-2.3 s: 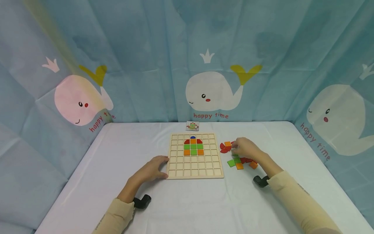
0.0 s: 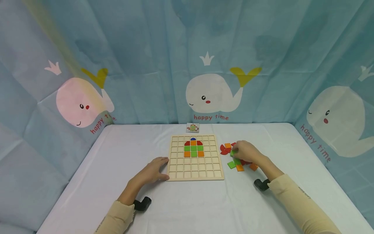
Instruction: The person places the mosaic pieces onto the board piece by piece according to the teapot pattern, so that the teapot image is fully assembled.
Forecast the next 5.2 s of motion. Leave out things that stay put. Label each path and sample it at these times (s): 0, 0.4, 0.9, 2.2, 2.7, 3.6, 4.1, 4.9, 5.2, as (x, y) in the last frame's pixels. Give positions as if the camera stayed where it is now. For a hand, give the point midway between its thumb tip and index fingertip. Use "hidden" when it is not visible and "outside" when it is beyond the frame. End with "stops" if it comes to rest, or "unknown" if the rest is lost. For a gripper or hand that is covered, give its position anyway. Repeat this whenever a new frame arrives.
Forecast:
green square tile: (234, 153) (226, 152) (214, 153) (188, 159) stops
right hand: (229, 156) (223, 155) (210, 155) (183, 162) (183, 163) (193, 153) (211, 144) (223, 146) (224, 145)

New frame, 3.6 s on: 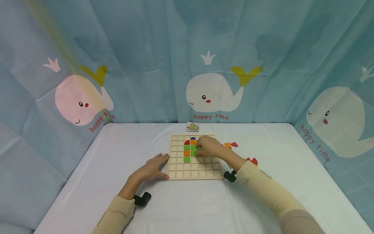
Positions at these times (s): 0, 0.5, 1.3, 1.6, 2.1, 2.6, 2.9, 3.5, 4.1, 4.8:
orange square tile: (228, 145) (228, 145) (227, 145) (227, 145) (227, 144) (222, 143) (218, 146) (207, 153) (195, 158) (194, 160)
right hand: (193, 152) (211, 144) (223, 145) (224, 145) (225, 145) (219, 145) (215, 148) (204, 155) (191, 160) (189, 160)

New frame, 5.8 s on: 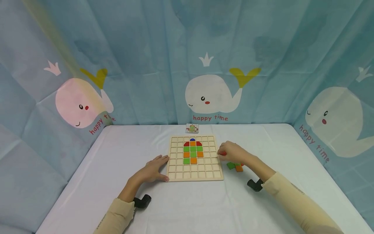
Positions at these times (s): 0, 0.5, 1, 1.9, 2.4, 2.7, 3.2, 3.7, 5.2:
green square tile: (231, 166) (231, 165) (230, 163) (230, 163) (229, 163) (229, 163) (229, 163) (229, 162) (201, 160)
right hand: (216, 159) (224, 167) (225, 168) (225, 167) (225, 167) (225, 167) (225, 167) (225, 167) (196, 162)

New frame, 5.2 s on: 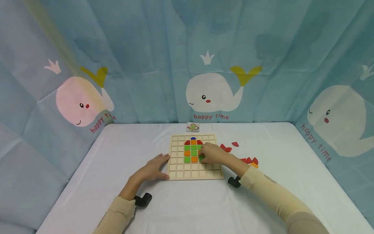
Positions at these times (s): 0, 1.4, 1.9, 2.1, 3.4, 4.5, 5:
right hand: (196, 161) (222, 146) (232, 146) (233, 146) (234, 149) (233, 149) (229, 148)

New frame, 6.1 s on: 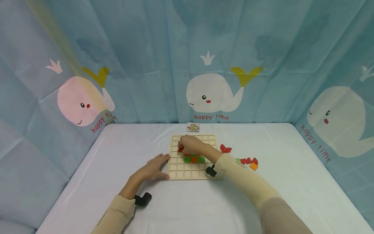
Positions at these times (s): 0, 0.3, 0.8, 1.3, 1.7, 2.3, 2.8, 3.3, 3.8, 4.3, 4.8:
red quarter-circle tile: (181, 150) (175, 153) stops
red quarter-circle tile: (228, 150) (228, 150) (228, 150) (228, 150) (228, 149) (228, 149) (228, 149) (228, 149) (229, 148) (220, 148) (205, 146)
right hand: (176, 152) (171, 155) (170, 155) (173, 152) (191, 146) (220, 149) (225, 152) (224, 153) (224, 152) (216, 150) (200, 150)

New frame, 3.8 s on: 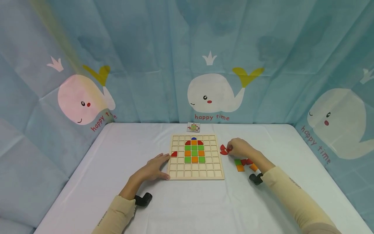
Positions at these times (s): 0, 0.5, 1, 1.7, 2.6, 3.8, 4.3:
red quarter-circle tile: (229, 149) (221, 148) (206, 146) (187, 151) (180, 153) stops
right hand: (225, 153) (216, 151) (201, 150) (182, 154) (175, 155) (178, 155) (189, 152)

